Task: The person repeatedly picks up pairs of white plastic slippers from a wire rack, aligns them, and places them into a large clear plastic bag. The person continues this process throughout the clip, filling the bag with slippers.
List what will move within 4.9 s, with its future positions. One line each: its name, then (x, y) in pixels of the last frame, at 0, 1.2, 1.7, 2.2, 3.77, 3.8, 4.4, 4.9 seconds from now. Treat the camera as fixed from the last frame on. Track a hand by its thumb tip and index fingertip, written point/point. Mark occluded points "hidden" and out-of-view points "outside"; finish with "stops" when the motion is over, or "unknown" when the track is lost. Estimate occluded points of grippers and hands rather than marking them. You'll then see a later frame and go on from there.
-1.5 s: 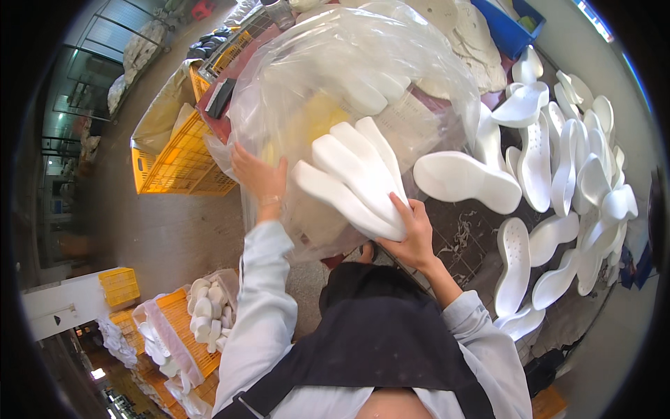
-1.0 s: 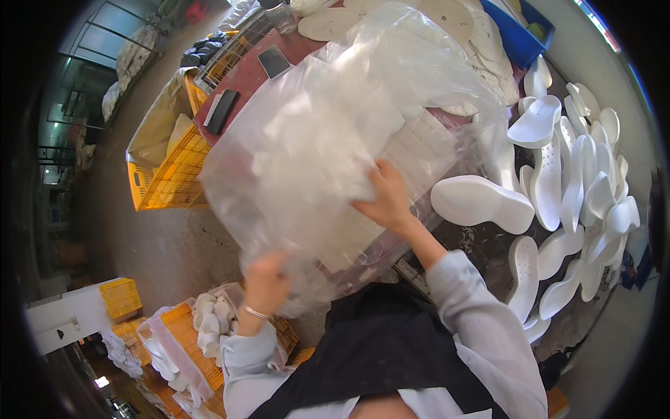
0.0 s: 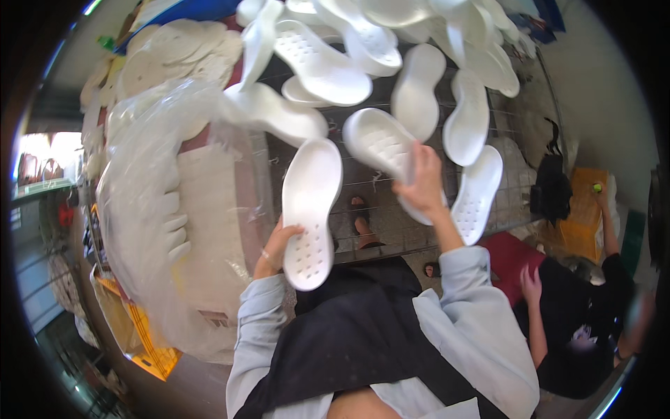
large clear plastic bag: (188, 215) (188, 215) (188, 215) (188, 215) (188, 215) (188, 215) (188, 215) (161, 266)
stack of white slipper soles: (311, 213) (364, 179) (360, 196) (372, 195) (373, 207) (373, 207) (372, 190) (172, 282)
left hand: (301, 226)/(306, 214) (351, 197)/(321, 168) (362, 220)/(330, 197) (339, 204)/(331, 195) (354, 147)/(354, 144) (354, 146)/(354, 143) (202, 251)/(170, 252) (189, 323)/(167, 311)
right hand: (394, 189)/(409, 144) (416, 168)/(417, 140) (364, 197)/(389, 157) (341, 214)/(393, 157) (336, 213)/(380, 159) (336, 213)/(380, 159) (360, 196)/(392, 136) (187, 309)/(167, 278)

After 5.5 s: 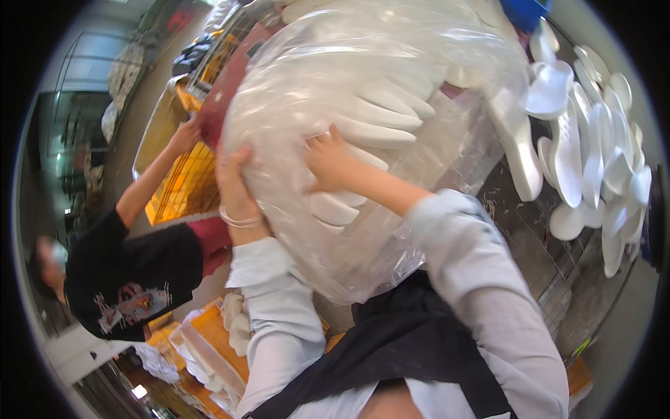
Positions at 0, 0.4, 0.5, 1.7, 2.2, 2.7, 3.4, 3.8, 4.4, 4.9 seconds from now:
large clear plastic bag: (361, 141) (398, 120) (399, 129) stops
green-handled snips: (592, 348) (592, 348) (592, 348) (641, 260) (629, 291) (642, 240) (617, 313) (581, 327) (584, 320) (584, 320)
stack of white slipper soles: hidden hidden hidden hidden hidden hidden hidden (601, 114) (622, 281) (592, 307)
white slipper sole: (576, 218) (576, 218) (576, 218) (551, 261) (539, 287) stops
white slipper sole: hidden hidden hidden (552, 138) (552, 138) (525, 131) (577, 165) (571, 174) stops
left hand: (255, 153)/(250, 135) (344, 134)/(310, 95) (470, 157)/(468, 114) (556, 254)/(555, 230) (539, 247)/(555, 235) (527, 102)/(521, 70) (599, 159)/(591, 110) (609, 120)/(592, 102) (610, 283)/(625, 284) (587, 313)/(604, 309)
right hand: (315, 183)/(304, 144) (549, 411)/(566, 396) (579, 406)/(589, 391) (629, 258)/(625, 260) (623, 282)/(620, 290) (635, 248)/(632, 248) (607, 315)/(604, 318) (572, 329)/(575, 331) (616, 310)/(620, 311) (593, 322)/(596, 322)

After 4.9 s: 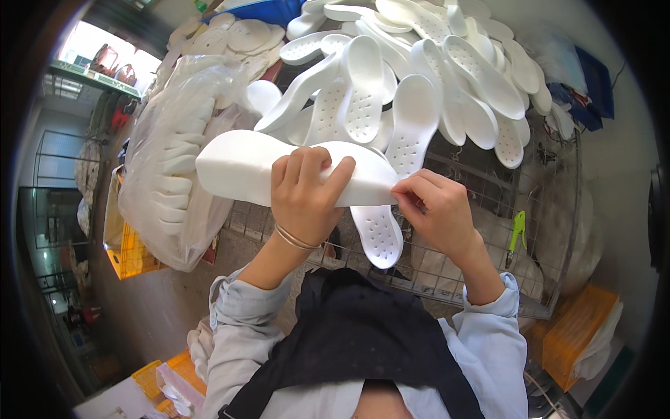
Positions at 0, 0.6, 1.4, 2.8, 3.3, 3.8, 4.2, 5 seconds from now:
stack of white slipper soles: (296, 171) (278, 218) (308, 223) (249, 219) (299, 206) (276, 200) (243, 195) (217, 191)
white slipper sole: (412, 124) (412, 124) (392, 170) (390, 200) stops
white slipper sole: hidden hidden hidden (320, 61) (348, 65) (352, 69) stops
left hand: (336, 187)/(349, 162) (307, 224)/(315, 206) (295, 220)/(297, 214) (238, 221)/(263, 223) (294, 211)/(304, 204) (274, 211)/(266, 201) (232, 208)/(229, 206) (238, 253)/(243, 248)
right hand: (401, 198)/(404, 195) (380, 204)/(381, 200) (404, 195)/(415, 180) (256, 137)/(250, 132) (382, 89)/(379, 87) (403, 63)/(407, 55) (264, 197)/(270, 196) (253, 234)/(252, 188)

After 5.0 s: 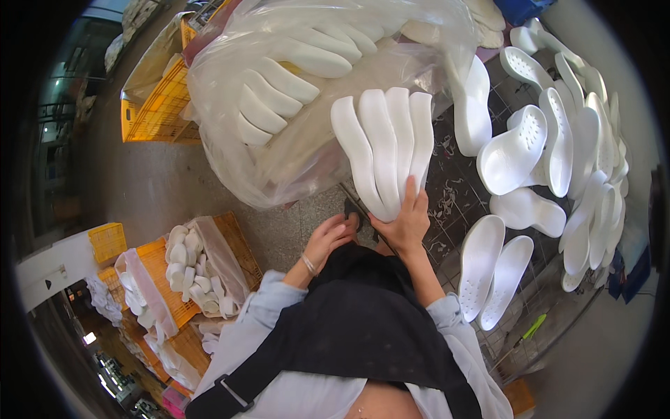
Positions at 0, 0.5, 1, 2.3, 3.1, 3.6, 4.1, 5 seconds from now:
large clear plastic bag: (309, 94) (304, 85) (334, 119) (390, 83) stops
stack of white slipper soles: (384, 150) (301, 171) (318, 141) stops
stack of white slipper soles: (471, 105) (471, 105) (474, 94) (405, 213) (451, 213) (438, 204) (438, 204) (445, 207)
left hand: (334, 216)/(333, 205) (300, 207)/(293, 194) (363, 285)/(362, 278) (379, 192)/(403, 197) (463, 166)/(458, 144) (433, 148)/(433, 134) (431, 149)/(436, 148) (430, 206)/(436, 181)
right hand: (379, 217)/(422, 175) (327, 229)/(337, 171) (450, 125)/(482, 102) (457, 242)/(492, 216) (472, 235)/(475, 230) (458, 231)/(462, 223) (458, 229)/(462, 223) (472, 229)/(472, 228)

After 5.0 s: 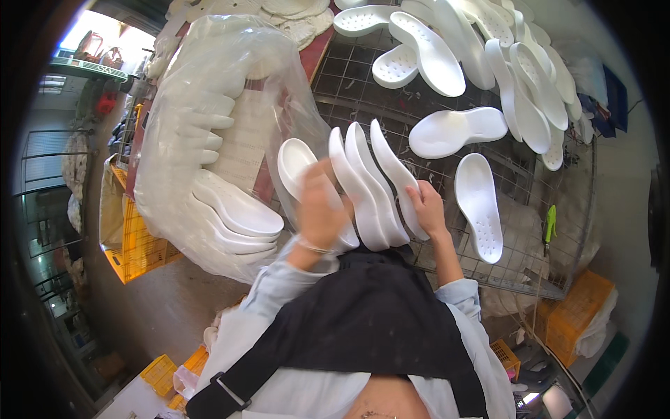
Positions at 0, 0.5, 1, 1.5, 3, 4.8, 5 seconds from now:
stack of white slipper soles: (361, 189) (369, 186) (365, 185) (371, 183) (370, 180) (369, 180) (367, 176)
left hand: (343, 199)/(329, 177) (368, 197)/(326, 172) (372, 202)/(324, 172) (374, 202)/(331, 172) (382, 206)/(331, 178) (382, 205)/(331, 178) (375, 198)/(330, 170)
right hand: (406, 188)/(410, 186) (366, 134)/(369, 122) (343, 138)/(349, 138) (361, 116)/(363, 116) (342, 143)/(342, 136) (334, 156)/(332, 131) (346, 203)/(341, 163)

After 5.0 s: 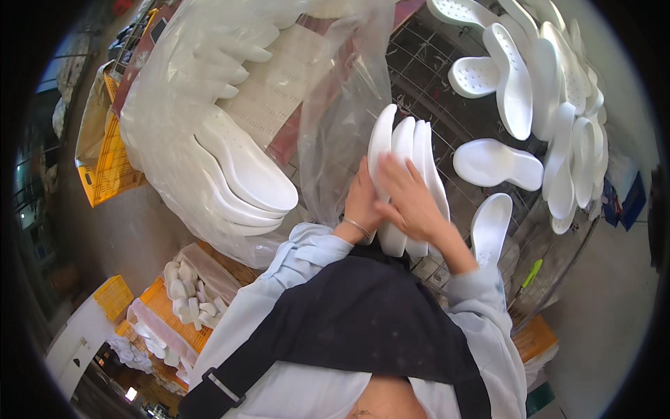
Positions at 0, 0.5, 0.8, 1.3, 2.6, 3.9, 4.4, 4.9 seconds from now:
large clear plastic bag: (251, 120) (251, 120) (251, 120) (233, 109) (324, 78) stops
stack of white slipper soles: (406, 178) (411, 190) (278, 120) (270, 125) (280, 100) stops
white slipper sole: (474, 76) (474, 76) (474, 76) (474, 76) (466, 73) (464, 132) (516, 195) (488, 157)
white slipper sole: hidden hidden hidden hidden (557, 146) (557, 146) (543, 190) (472, 218)
left hand: (403, 201)/(366, 153) (394, 224)/(366, 181) (257, 130)/(241, 121) (265, 76)/(262, 59) (460, 83)/(451, 45) (460, 106)/(455, 109) (519, 133)/(518, 159) (475, 181)/(462, 184)
right hand: (376, 200)/(385, 154) (441, 192)/(446, 185) (288, 82)/(300, 70) (279, 108)/(294, 68) (503, 173)/(508, 153) (548, 160)/(560, 156) (558, 175)/(568, 165) (461, 243)/(464, 238)

